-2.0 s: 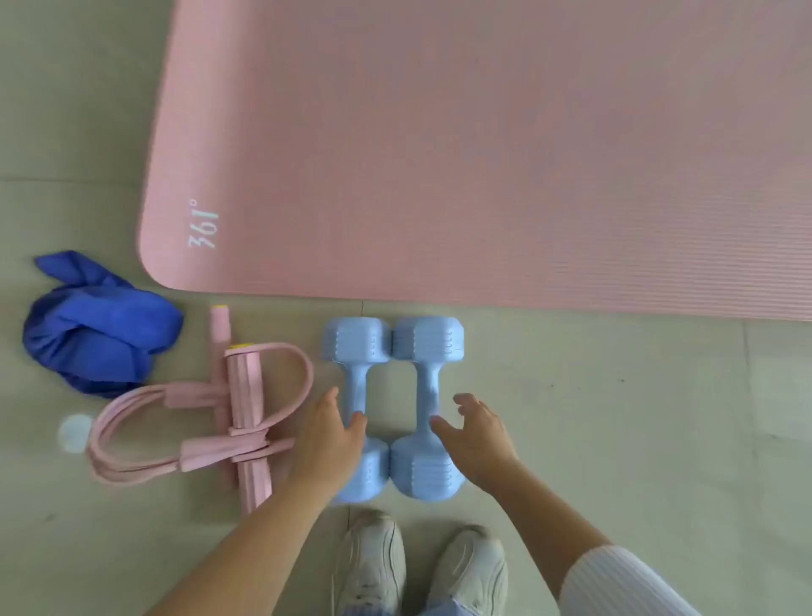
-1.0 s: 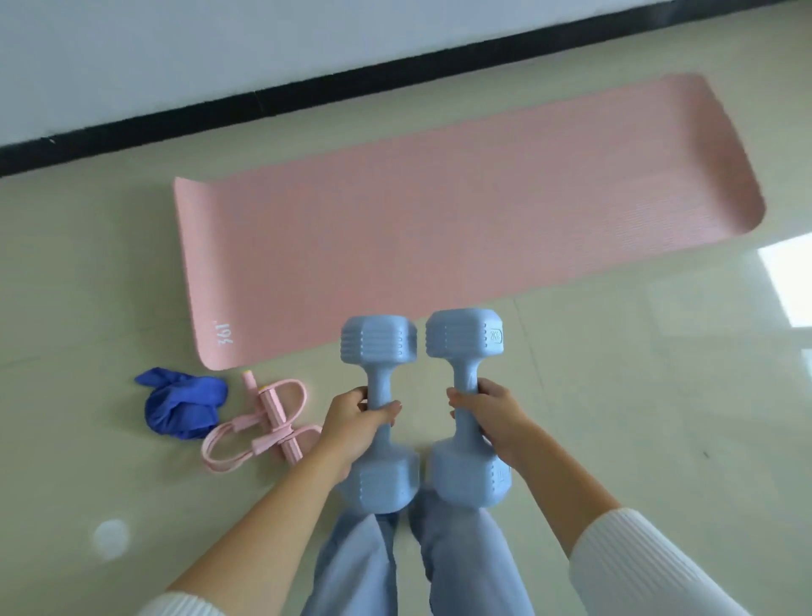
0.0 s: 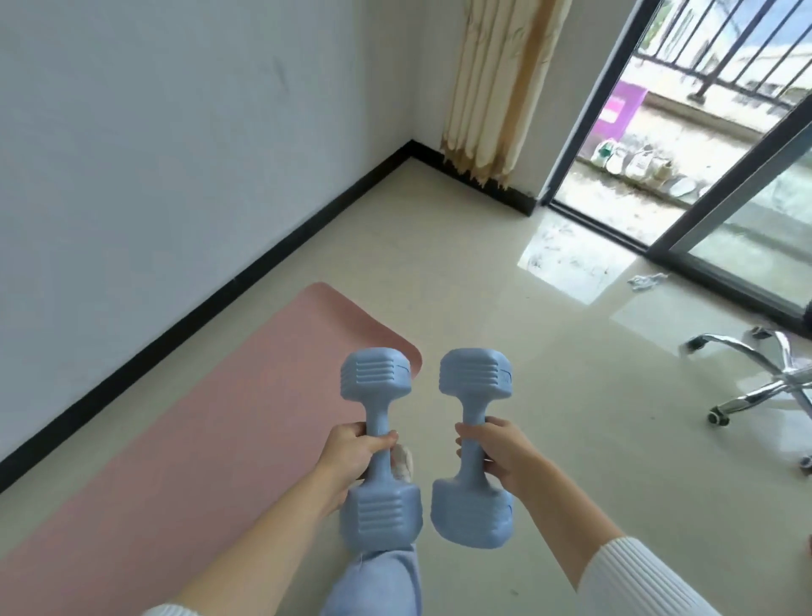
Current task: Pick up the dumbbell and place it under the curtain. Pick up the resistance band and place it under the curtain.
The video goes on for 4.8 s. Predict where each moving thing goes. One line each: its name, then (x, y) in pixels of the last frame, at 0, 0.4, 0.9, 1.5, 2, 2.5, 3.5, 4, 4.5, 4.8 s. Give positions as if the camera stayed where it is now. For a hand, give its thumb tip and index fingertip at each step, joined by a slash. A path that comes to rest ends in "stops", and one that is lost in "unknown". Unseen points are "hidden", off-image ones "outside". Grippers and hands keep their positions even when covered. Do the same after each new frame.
light blue dumbbell: (378, 442) (463, 246) (500, 134) (481, 162) (480, 211) (486, 205) (488, 203) (488, 203) (488, 203) hidden
light blue dumbbell: (473, 441) (523, 263) (547, 153) (507, 180) (499, 227) (503, 217) (501, 219) (501, 219) (501, 219) hidden
left hand: (396, 437)/(395, 443) (476, 246)/(472, 251) (510, 133)/(507, 139) (487, 163)/(484, 167) (485, 212)/(483, 215) (490, 206)/(488, 209) (485, 131)/(480, 134) (482, 125)/(468, 129) (440, 232)/(408, 236) (366, 449)/(320, 463)
right hand: (457, 432)/(458, 432) (513, 252)/(513, 258) (538, 145)/(538, 152) (503, 171)/(502, 177) (495, 220)/(495, 224) (500, 211)/(499, 214) (505, 134)/(506, 136) (504, 119)/(495, 115) (456, 209)/(426, 198) (383, 391)/(338, 379)

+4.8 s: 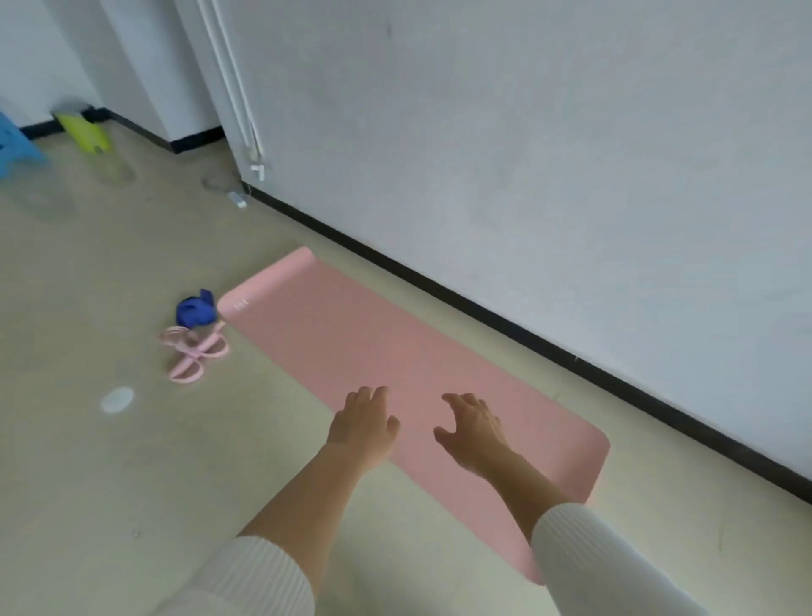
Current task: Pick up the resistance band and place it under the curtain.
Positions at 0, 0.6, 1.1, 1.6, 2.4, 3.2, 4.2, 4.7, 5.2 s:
pink pedal resistance band: (194, 351) (194, 351) (194, 351) (194, 351) (195, 349) (142, 250) (339, 379) (557, 446) outside
left hand: (391, 409)/(385, 382) (215, 288)/(210, 278) (137, 261)/(137, 260) (152, 312)/(152, 312) (196, 352)/(188, 353) (122, 263)/(119, 259) (313, 369)/(329, 358) (527, 429)/(539, 420) outside
right hand: (435, 423)/(444, 390) (253, 286)/(260, 270) (172, 254)/(180, 245) (185, 297)/(192, 292) (221, 329)/(214, 328) (182, 246)/(186, 242) (338, 457)/(354, 456) (587, 554)/(610, 557) outside

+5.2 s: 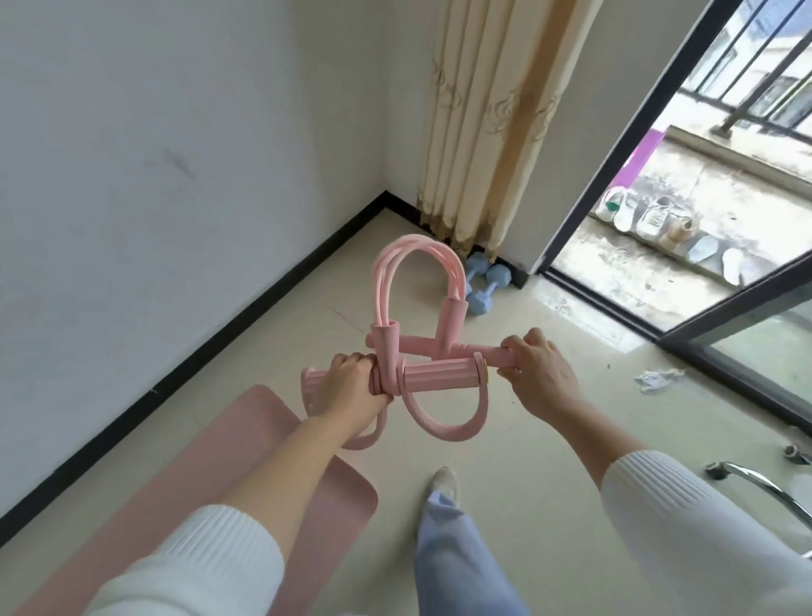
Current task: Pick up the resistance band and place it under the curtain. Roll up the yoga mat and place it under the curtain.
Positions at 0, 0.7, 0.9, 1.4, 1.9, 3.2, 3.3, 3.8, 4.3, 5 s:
pink pedal resistance band: (412, 356) (435, 189) (425, 207) (417, 267) stops
left hand: (395, 379)/(383, 370) (417, 189)/(411, 184) (409, 203)/(406, 196) (404, 272)/(403, 266) (414, 267)/(412, 261) (386, 276)/(372, 269) (378, 296)/(364, 289) (311, 510)/(292, 495) (282, 573)/(261, 564) (227, 607)/(217, 586)
right hand: (502, 365)/(504, 349) (484, 193)/(487, 194) (468, 209)/(468, 209) (447, 267)/(447, 265) (453, 266)/(451, 263) (414, 269)/(410, 265) (408, 287)/(404, 282) (353, 456)/(350, 434) (317, 540)/(318, 514) (272, 571)/(284, 545)

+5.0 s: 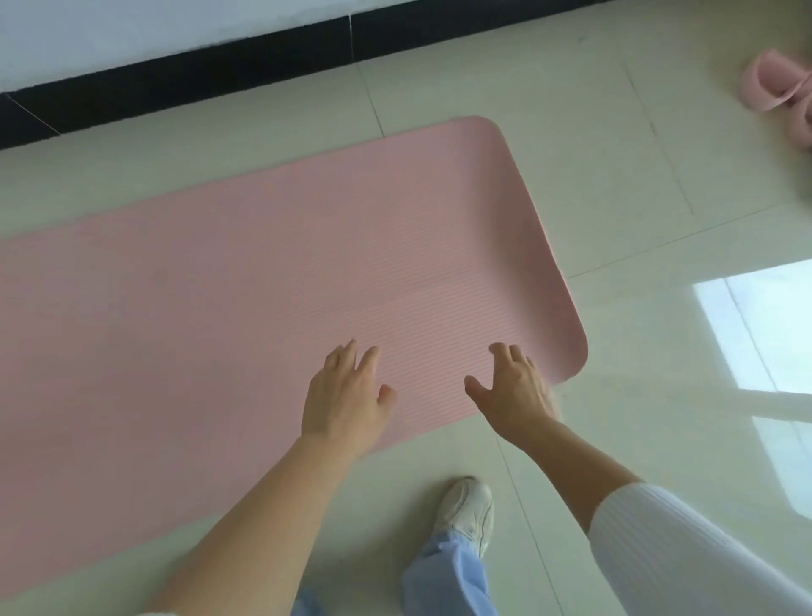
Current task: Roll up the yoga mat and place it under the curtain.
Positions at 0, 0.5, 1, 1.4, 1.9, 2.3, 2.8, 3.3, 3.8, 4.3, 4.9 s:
pink yoga mat: (254, 330) (254, 330) (352, 291) (368, 291) (421, 291) (414, 297) (369, 312) (300, 329) (213, 365) (136, 399) (232, 369)
left hand: (388, 377)/(374, 338) (409, 335)/(413, 314) (432, 326)/(440, 293) (462, 297)/(465, 264) (458, 257)/(445, 247) (425, 287)/(401, 254) (343, 300)/(337, 272) (273, 329)/(264, 309) (180, 377)/(165, 355) (114, 418)/(103, 392) (210, 373)/(195, 348)
right hand: (468, 371)/(489, 345) (502, 300)/(528, 272) (554, 273)/(549, 291) (477, 295)/(506, 282) (459, 308)/(471, 290) (429, 303)/(421, 299) (371, 311)/(374, 304) (323, 318)/(317, 308) (217, 339)/(215, 333) (146, 368)/(139, 335) (253, 334)/(238, 319)

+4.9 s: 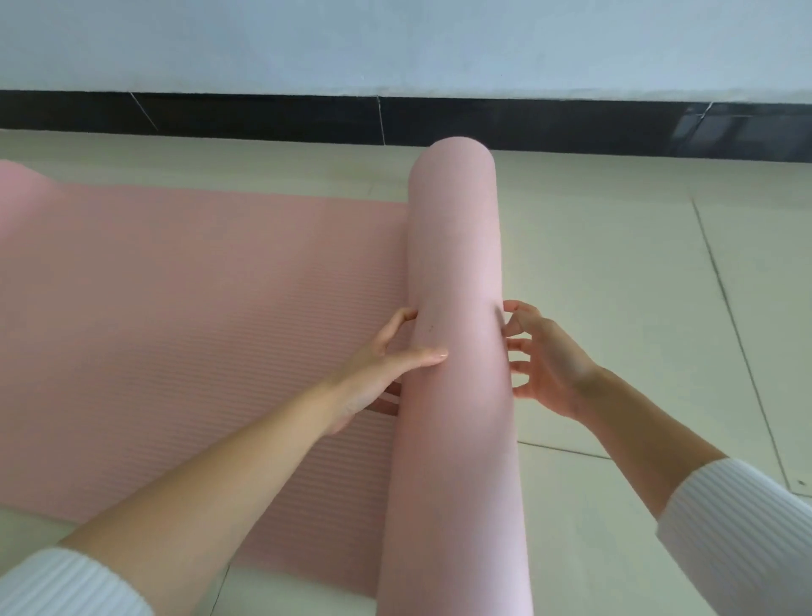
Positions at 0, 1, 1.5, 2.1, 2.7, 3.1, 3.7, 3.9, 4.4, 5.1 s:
pink yoga mat: (457, 368) (726, 378) (704, 387) (550, 372) (419, 358) (398, 368) (668, 403) (683, 404) (587, 370) (416, 322)
left hand: (445, 352)/(438, 315) (728, 346)/(645, 298) (651, 344)/(634, 294) (490, 350)/(502, 309) (364, 344)/(372, 310) (358, 334)/(367, 334) (625, 368)/(601, 329) (653, 365)/(607, 333) (520, 340)/(524, 305) (393, 284)/(389, 299)
right hand: (505, 338)/(486, 318) (807, 396)/(786, 355) (737, 376)/(763, 363) (583, 317)/(583, 302) (455, 333)/(461, 300) (416, 330)/(446, 335) (718, 367)/(700, 371) (740, 379)/(738, 375) (624, 343)/(618, 321) (434, 262)/(420, 263)

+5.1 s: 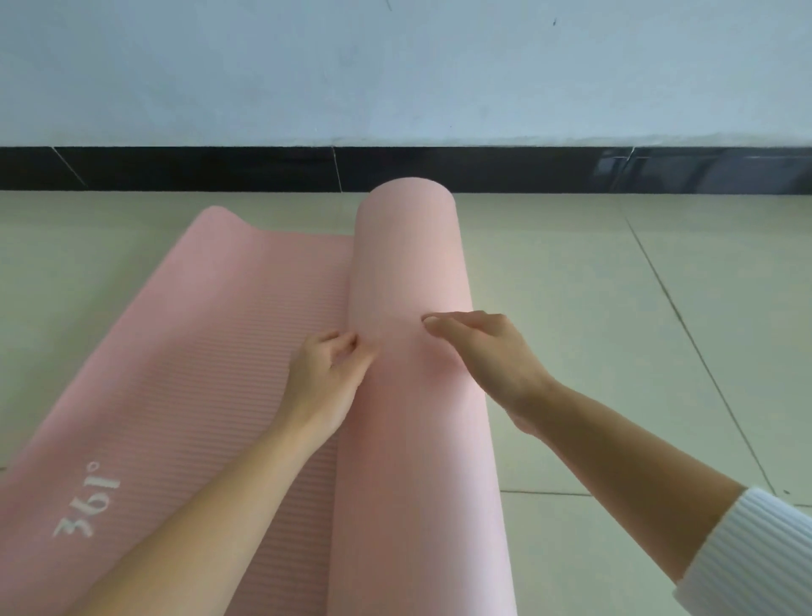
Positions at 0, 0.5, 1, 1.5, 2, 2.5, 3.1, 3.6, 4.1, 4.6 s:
pink yoga mat: (412, 381) (314, 370) (246, 363) (197, 368) (211, 346) (405, 113) hidden hidden hidden hidden
left hand: (384, 342)/(377, 357) (259, 322)/(274, 334) (176, 347)/(206, 304) (150, 330)/(165, 330) (153, 317)/(166, 330) (333, 144)/(284, 62) unknown
right hand: (428, 317)/(412, 319) (348, 311)/(338, 313) (302, 329)/(300, 319) (240, 309)/(253, 331) (256, 289)/(269, 312) (506, 42)/(469, 86) unknown

